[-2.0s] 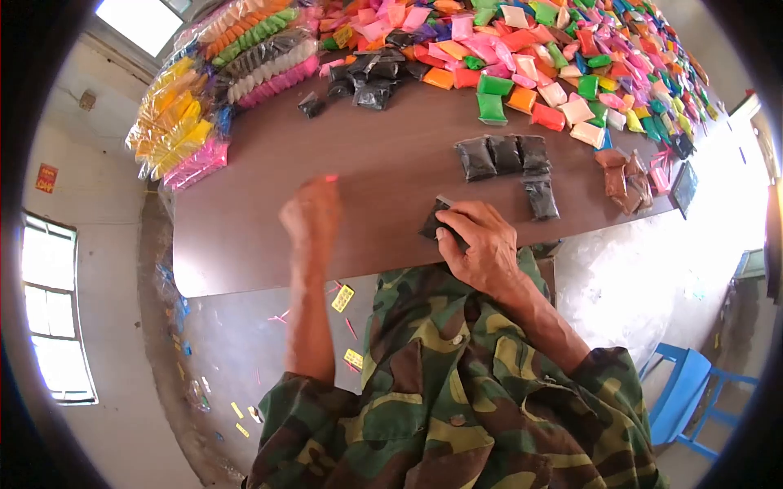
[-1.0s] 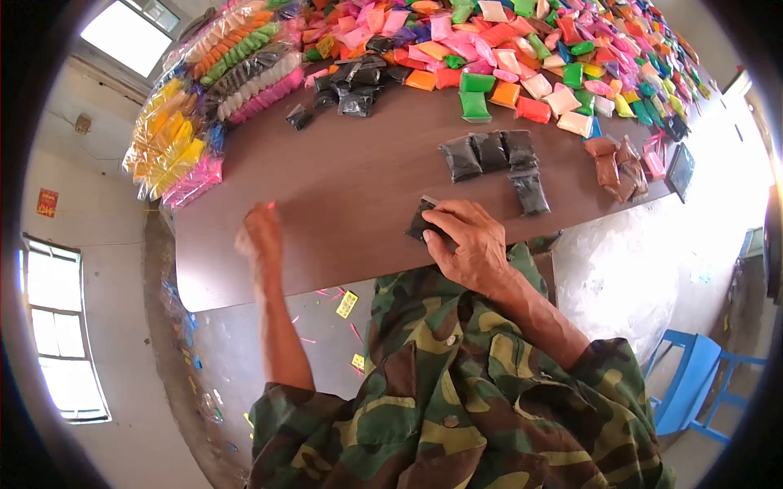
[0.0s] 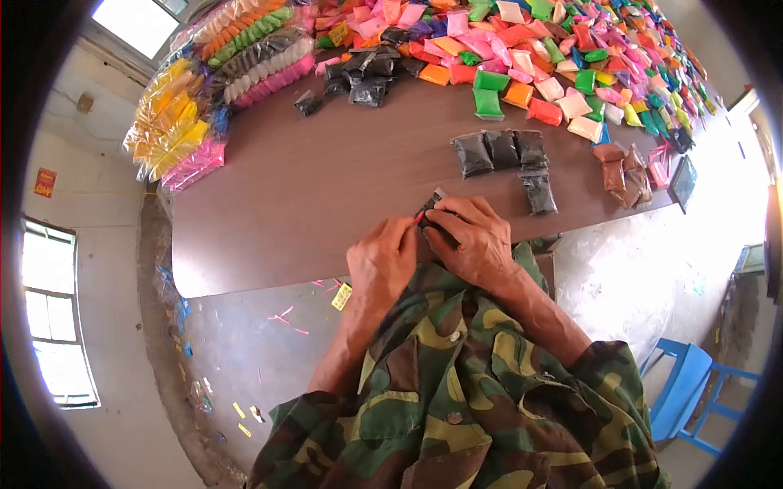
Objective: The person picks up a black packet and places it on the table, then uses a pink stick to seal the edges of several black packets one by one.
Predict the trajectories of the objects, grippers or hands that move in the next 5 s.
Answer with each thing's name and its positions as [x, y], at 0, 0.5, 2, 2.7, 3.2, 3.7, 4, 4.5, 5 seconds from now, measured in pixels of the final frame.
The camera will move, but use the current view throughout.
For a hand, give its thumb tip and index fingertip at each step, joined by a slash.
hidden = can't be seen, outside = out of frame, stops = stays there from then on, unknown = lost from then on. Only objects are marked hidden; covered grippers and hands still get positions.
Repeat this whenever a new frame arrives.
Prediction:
pink stick: [418, 219] hidden [435, 209] [441, 197] [433, 202] [426, 207] [418, 220] [390, 216] [374, 212]
left hand: [408, 224]/[406, 222] [412, 209]/[408, 207] [424, 212]/[425, 208] [426, 202]/[427, 199] [414, 211]/[415, 209] [413, 211]/[413, 210] [407, 227]/[404, 226] [381, 223]/[378, 225] [371, 219]/[366, 222]
right hand: [432, 231]/[433, 217] [435, 231]/[437, 217] [437, 231]/[439, 217] [436, 227]/[436, 216] [437, 229]/[439, 218] [435, 229]/[438, 217] [435, 227]/[436, 217] [435, 224]/[438, 216] [449, 239]/[443, 224]

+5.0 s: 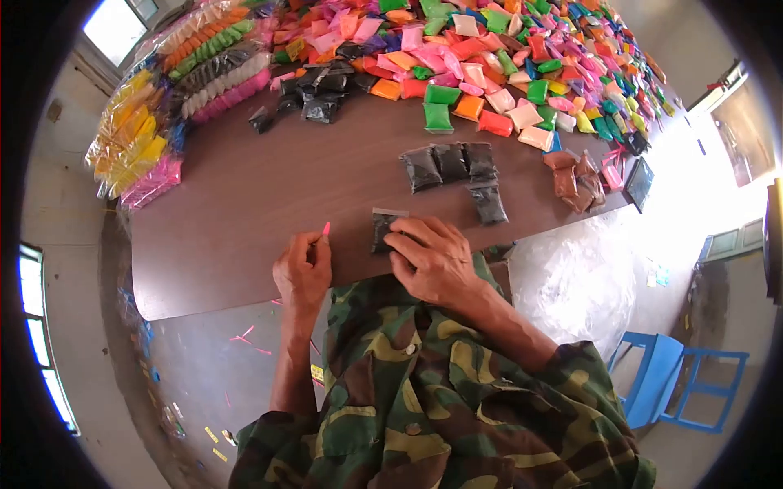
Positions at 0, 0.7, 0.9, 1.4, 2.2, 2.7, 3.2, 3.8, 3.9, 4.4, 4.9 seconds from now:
pink stick: [325, 230] [326, 228] [325, 228] [325, 228] [326, 228] [325, 229] [322, 229] [310, 226] [311, 226] stops
black packet: [388, 231] [428, 219] [450, 204] [453, 202] [456, 205] stops
black packet: [319, 109] [319, 109] [319, 109] [319, 109] [319, 109] [312, 106] [313, 124] hidden hidden hidden [359, 217]
left hand: [323, 237]/[318, 240] [322, 236]/[318, 238] [323, 236]/[319, 240] [322, 236]/[319, 239] [323, 236]/[318, 239] [322, 239]/[318, 240] [321, 237]/[316, 238] [308, 234]/[306, 239] stops
right hand: [401, 254]/[393, 239] [426, 243]/[434, 223] [441, 229]/[453, 210] [443, 230]/[457, 207] [403, 211]/[407, 184] [315, 123]/[321, 103] [316, 131]/[311, 115] [353, 224]/[341, 211] [356, 235]/[343, 216] [346, 271]/[349, 215] [357, 281]/[360, 224]

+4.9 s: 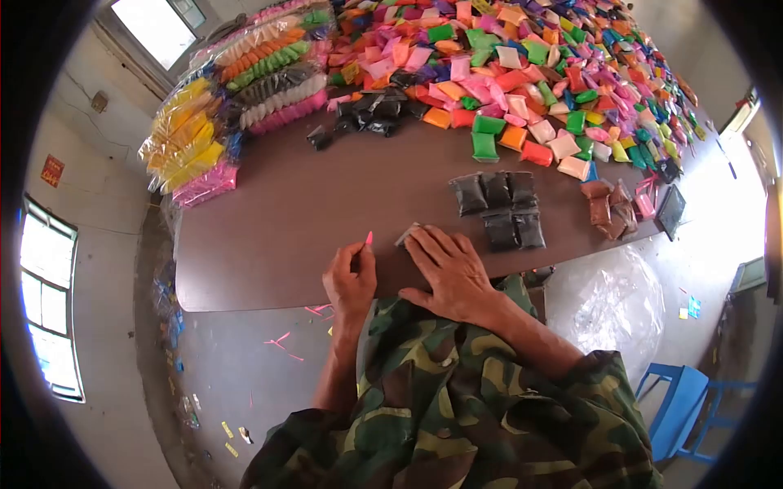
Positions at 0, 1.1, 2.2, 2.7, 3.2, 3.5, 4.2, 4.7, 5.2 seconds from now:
pink stick: [369, 238] [373, 240] [373, 240] [373, 240] [374, 240] [374, 240] [399, 243] [404, 223] [412, 239]
left hand: [365, 246]/[361, 245] [370, 247]/[365, 248] [369, 247]/[365, 247] [371, 246]/[365, 247] [369, 247]/[365, 250] [370, 247]/[366, 248] [390, 244]/[386, 242] [396, 224]/[391, 226] [402, 239]/[397, 239]
right hand: [404, 293]/[410, 241] [409, 280]/[407, 242] [419, 291]/[422, 243] [412, 295]/[414, 244] [413, 300]/[413, 244] [412, 296]/[414, 245] stops

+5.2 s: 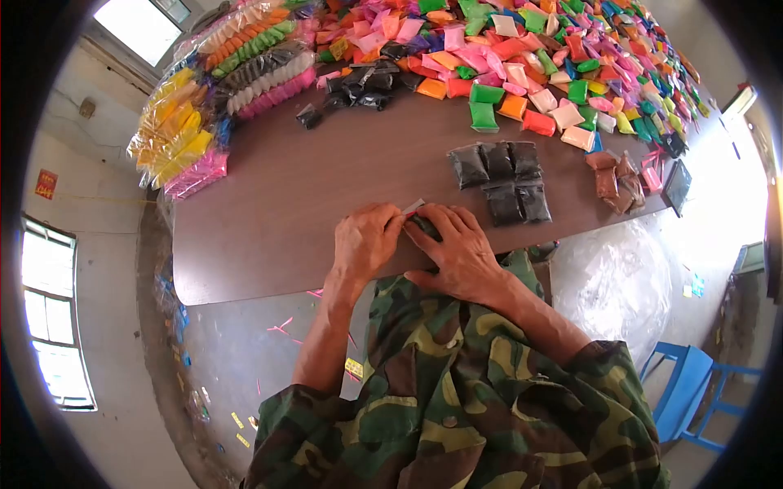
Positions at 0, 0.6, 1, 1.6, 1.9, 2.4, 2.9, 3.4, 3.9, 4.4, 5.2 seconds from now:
pink stick: [410, 215] [417, 209] [422, 210] [400, 211] [409, 209] [426, 221] [393, 216] [424, 226] [424, 212] [438, 216] [411, 224]
black packet: [421, 220] [428, 223] [428, 223] [420, 226] [422, 227] [430, 232] [422, 230] [433, 235] [433, 231] [437, 232] [428, 225]
left hand: [400, 216]/[394, 216] [410, 212]/[406, 213] [410, 208]/[406, 208] [392, 216]/[388, 214] [402, 213]/[398, 212] [415, 220]/[409, 223] [390, 223]/[383, 226] [414, 229]/[410, 232] [419, 219]/[411, 218] [432, 220]/[423, 219] [404, 231]/[399, 230]
right hand: [416, 273]/[411, 226] [420, 274]/[411, 229] [419, 273]/[410, 229] [424, 272]/[423, 229] [428, 270]/[426, 232] [429, 270]/[427, 233] [432, 262]/[430, 235] [431, 259]/[430, 235] [445, 250]/[444, 237] stops

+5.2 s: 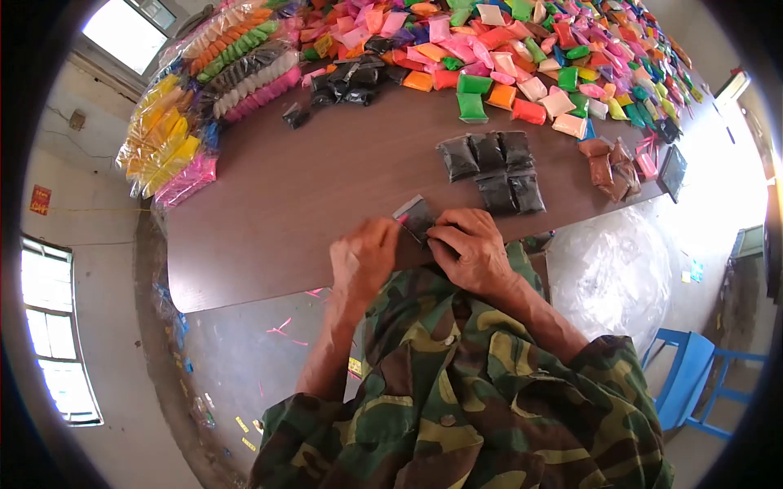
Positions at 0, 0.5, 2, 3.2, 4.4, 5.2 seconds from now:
pink stick: [401, 220] [380, 213] [375, 210] [377, 212] [349, 207] [354, 207]
black packet: [418, 220] [416, 219] [523, 188] stops
black packet: [360, 95] [360, 95] [360, 95] [353, 91] [383, 193] [385, 189]
left hand: [394, 227]/[390, 227] [373, 221]/[369, 223] [371, 220]/[366, 221] [371, 222]/[367, 222] [345, 214]/[345, 218] [351, 214]/[349, 217]
right hand: [436, 244]/[434, 233] [417, 251]/[422, 230] [518, 213]/[532, 195] [362, 128]/[361, 100] [388, 252]/[384, 208] [392, 244]/[386, 200]

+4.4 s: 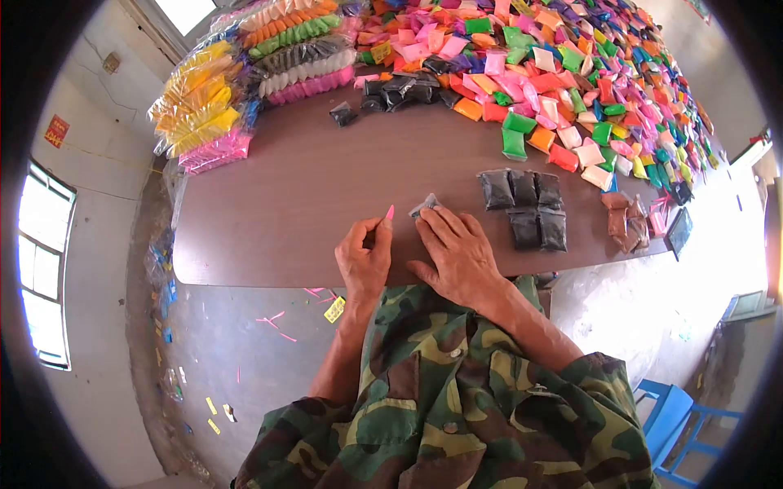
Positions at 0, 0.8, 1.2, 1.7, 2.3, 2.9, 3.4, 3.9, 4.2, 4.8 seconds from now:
pink stick: [389, 214] [394, 215] [395, 216] [397, 215] [399, 216] [420, 217] [428, 206] [429, 198] [429, 201] [418, 214]
left hand: [385, 220]/[382, 224] [390, 221]/[386, 224] [388, 221]/[385, 223] [392, 221]/[388, 224] [393, 223]/[389, 223] [412, 221]/[408, 223] [420, 205]/[413, 207] [423, 196]/[415, 199] [420, 197]/[413, 203] [411, 214]/[403, 217]
right hand: [417, 264]/[423, 222] [423, 257]/[427, 215] [421, 245]/[425, 211] [423, 240]/[423, 214] [438, 260]/[441, 221] [432, 246]/[436, 222] [429, 244]/[433, 216] [433, 241]/[434, 217] [434, 242]/[433, 215] [439, 241]/[440, 220]

